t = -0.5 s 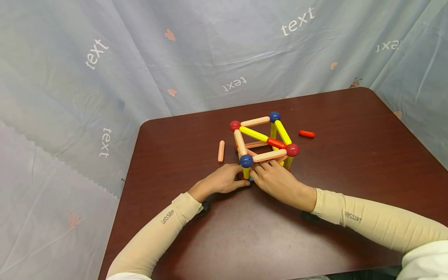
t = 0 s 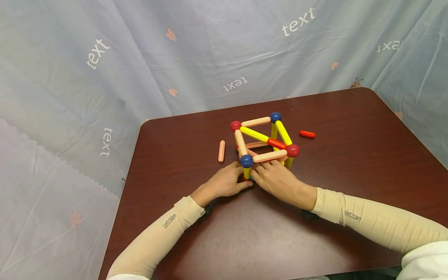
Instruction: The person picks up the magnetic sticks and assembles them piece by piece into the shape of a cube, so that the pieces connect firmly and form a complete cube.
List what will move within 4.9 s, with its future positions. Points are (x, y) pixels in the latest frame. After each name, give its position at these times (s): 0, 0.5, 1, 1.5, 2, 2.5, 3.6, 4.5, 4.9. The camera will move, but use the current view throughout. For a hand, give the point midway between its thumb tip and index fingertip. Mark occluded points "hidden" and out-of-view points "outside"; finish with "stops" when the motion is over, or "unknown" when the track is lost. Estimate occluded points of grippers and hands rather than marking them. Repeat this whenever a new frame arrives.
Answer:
magnetic stick-and-ball cube frame: (263, 148) (263, 147) (259, 150) (259, 147) (257, 145) (254, 141) stops
long peach magnetic stick: (222, 151) (222, 151) (222, 151) (222, 151) (224, 150) (226, 149) (244, 163) (263, 161) (263, 159)
short blue magnetic stick: (252, 177) (252, 175) (245, 172) (241, 159) hidden hidden hidden hidden hidden
left hand: (241, 179) (239, 179) (231, 173) (225, 157) (221, 144) (213, 152) (229, 166) (250, 162) (249, 163)
right hand: (246, 173) (249, 178) (269, 130) (276, 139) (270, 150) (261, 147) (267, 145) stops

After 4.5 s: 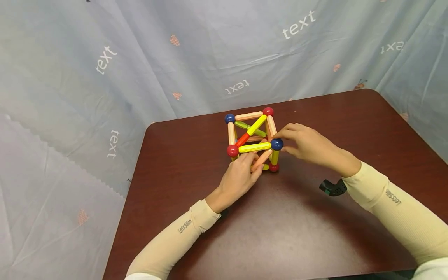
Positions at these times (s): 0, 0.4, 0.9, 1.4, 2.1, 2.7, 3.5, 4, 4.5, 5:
short red magnetic stick: hidden hidden hidden (309, 136) (305, 137) (251, 179) (240, 174) (243, 173) (235, 197) (235, 191)
left hand: (251, 163) (250, 164) (248, 163) (230, 149) (226, 151) stops
right hand: (268, 147) (268, 147) (269, 146) (301, 135) (299, 139) (249, 175) (236, 167) (238, 166) (229, 195) (225, 193)

